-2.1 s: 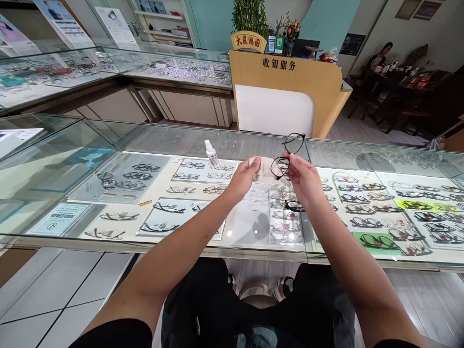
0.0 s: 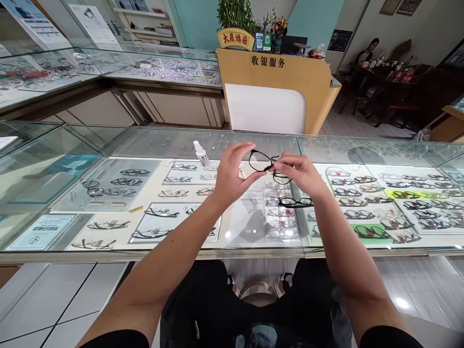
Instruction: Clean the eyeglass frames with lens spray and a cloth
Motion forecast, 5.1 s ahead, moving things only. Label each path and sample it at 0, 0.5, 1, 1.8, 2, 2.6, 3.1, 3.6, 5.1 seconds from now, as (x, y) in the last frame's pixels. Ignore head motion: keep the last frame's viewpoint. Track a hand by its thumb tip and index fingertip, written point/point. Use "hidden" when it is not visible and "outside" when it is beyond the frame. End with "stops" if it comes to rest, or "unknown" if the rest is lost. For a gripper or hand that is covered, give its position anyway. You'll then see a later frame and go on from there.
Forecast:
black eyeglasses with yellow tag: (272, 165) (256, 137) hidden hidden hidden hidden hidden (268, 135) (263, 152)
left hand: (269, 176)/(256, 147) (249, 149)/(218, 118) unknown
right hand: (273, 165)/(269, 173) (276, 162)/(302, 123) unknown

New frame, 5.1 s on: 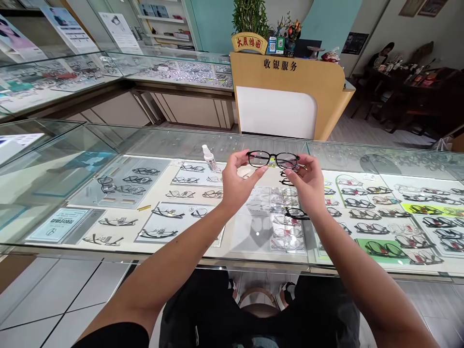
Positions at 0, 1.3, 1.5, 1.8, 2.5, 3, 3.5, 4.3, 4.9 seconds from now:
black eyeglasses with yellow tag: (273, 159) (279, 171) (281, 181) (282, 185) (276, 172) (283, 172) (301, 191) (292, 196) (292, 196)
black eyeglasses with orange tag: (296, 178) (296, 178) (296, 178) (296, 178) (296, 178) (296, 178) (296, 178) (299, 179) (284, 167)
left hand: (266, 168)/(250, 152) (272, 179)/(261, 155) (276, 186)/(270, 162) (278, 188)/(276, 164) (278, 178)/(275, 177) (287, 174)/(282, 177) (306, 198)/(304, 197) (300, 182)/(299, 180) (293, 169)/(284, 171)
right hand: (286, 170)/(298, 159) (299, 174)/(300, 177) (292, 176)/(284, 176) (284, 186)/(281, 183) (276, 178)/(275, 169) (351, 141)/(340, 168) (344, 141)/(332, 154) (339, 141)/(333, 158) (338, 154)/(343, 149)

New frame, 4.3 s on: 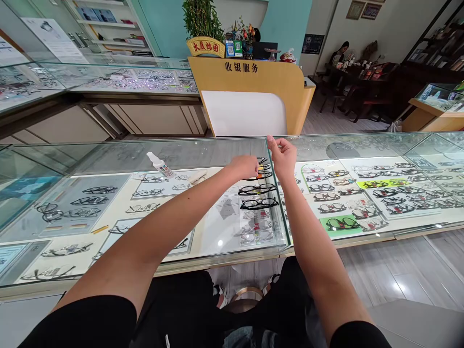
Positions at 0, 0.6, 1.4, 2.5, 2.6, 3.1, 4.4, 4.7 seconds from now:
black eyeglasses with orange tag: (260, 175) (233, 166) (206, 174) (212, 175) (212, 175) (209, 174) (217, 176) (213, 173)
left hand: (256, 177)/(256, 175) (235, 165)/(230, 169) (205, 175)/(208, 178) (211, 181)/(216, 178) (212, 181)/(216, 178) (208, 176)/(211, 178) (213, 181)/(215, 183) (207, 176)/(210, 178)
right hand: (267, 135)/(272, 151) (274, 146)/(278, 142) (220, 178)/(226, 172) (216, 182)/(223, 178) (216, 182)/(223, 178) (227, 175)/(229, 171) (225, 180)/(226, 167) (229, 179)/(234, 163)

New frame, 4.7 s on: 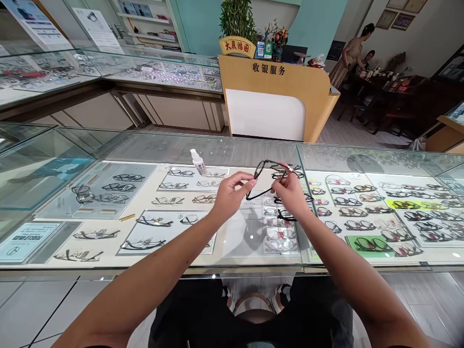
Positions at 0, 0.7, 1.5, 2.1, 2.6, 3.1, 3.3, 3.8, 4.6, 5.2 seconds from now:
black eyeglasses with orange tag: (259, 177) (253, 171) (272, 169) (282, 165) (289, 169) (268, 181) (260, 185) (264, 181) (278, 170) (283, 166)
small white spray bottle: (198, 162) (198, 162) (198, 162) (198, 163) (207, 169) (225, 181) (229, 184) (232, 187) (205, 163) (193, 163)
left hand: (257, 180)/(255, 182) (252, 177)/(251, 175) (238, 170)/(230, 152) (211, 162)/(202, 158) (207, 154)/(220, 165) (230, 162)/(236, 187) (243, 172)/(241, 191) (245, 174)/(243, 193) (225, 161)/(222, 164) (211, 163)/(204, 160)
right hand: (273, 185)/(275, 167) (269, 184)/(274, 168) (263, 187)/(263, 178) (276, 179)/(271, 172) (287, 173)/(279, 176) (271, 185)/(258, 189) (264, 189)/(251, 194) (269, 185)/(254, 189) (285, 171)/(268, 175) (290, 167)/(274, 170)

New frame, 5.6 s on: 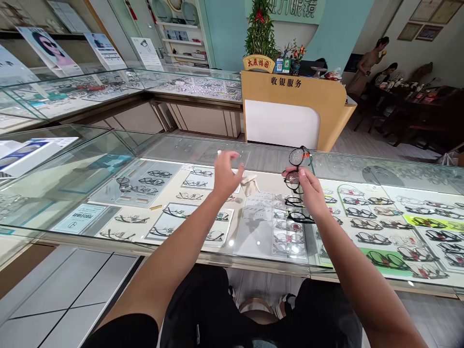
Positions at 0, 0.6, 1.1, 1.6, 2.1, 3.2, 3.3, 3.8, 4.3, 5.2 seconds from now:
black eyeglasses with orange tag: (295, 168) (292, 171) (279, 180) (274, 185) (272, 188) (271, 189) (273, 189) (273, 189) (274, 190) (270, 190)
cream cleaning cloth: (250, 183) (249, 177) (266, 167) (270, 173) (272, 176) (269, 176) (270, 176) (275, 176) (273, 177) (269, 179)
left hand: (241, 166)/(237, 157) (245, 168)/(243, 169) (261, 165)/(266, 167) (271, 174)/(268, 184) (272, 173)/(267, 185) (267, 170)/(265, 184) (267, 170)/(264, 185) (273, 180)/(267, 186) unknown
right hand: (301, 169)/(286, 172) (297, 172)/(283, 175) (284, 181)/(270, 187) (277, 185)/(265, 193) (270, 188)/(262, 202) (271, 190)/(262, 201) (272, 189)/(263, 200) (272, 189)/(264, 202) (274, 187)/(266, 201) (270, 191)/(261, 201)

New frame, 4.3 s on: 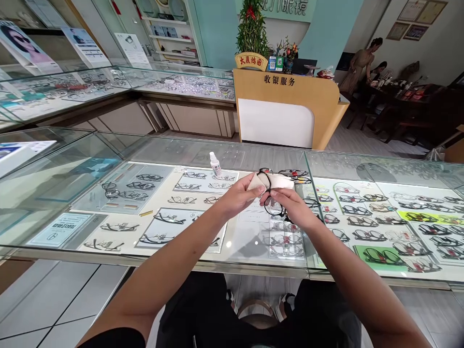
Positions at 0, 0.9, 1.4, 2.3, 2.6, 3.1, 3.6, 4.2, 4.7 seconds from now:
black eyeglasses with orange tag: (270, 193) (265, 194) (266, 193) (285, 177) (275, 180) (274, 181) (280, 176) (283, 169) (280, 169)
cream cleaning cloth: (269, 183) (268, 184) (268, 183) (256, 183) (269, 195) (269, 193) (278, 194) (285, 189) (275, 182)
right hand: (269, 191)/(261, 205) (266, 194)/(256, 205) (267, 194)/(258, 202) (288, 176)/(274, 183) (278, 183)/(267, 193) (276, 184)/(266, 198) (283, 179)/(269, 181) (286, 168)/(271, 169) (283, 169)/(270, 172)

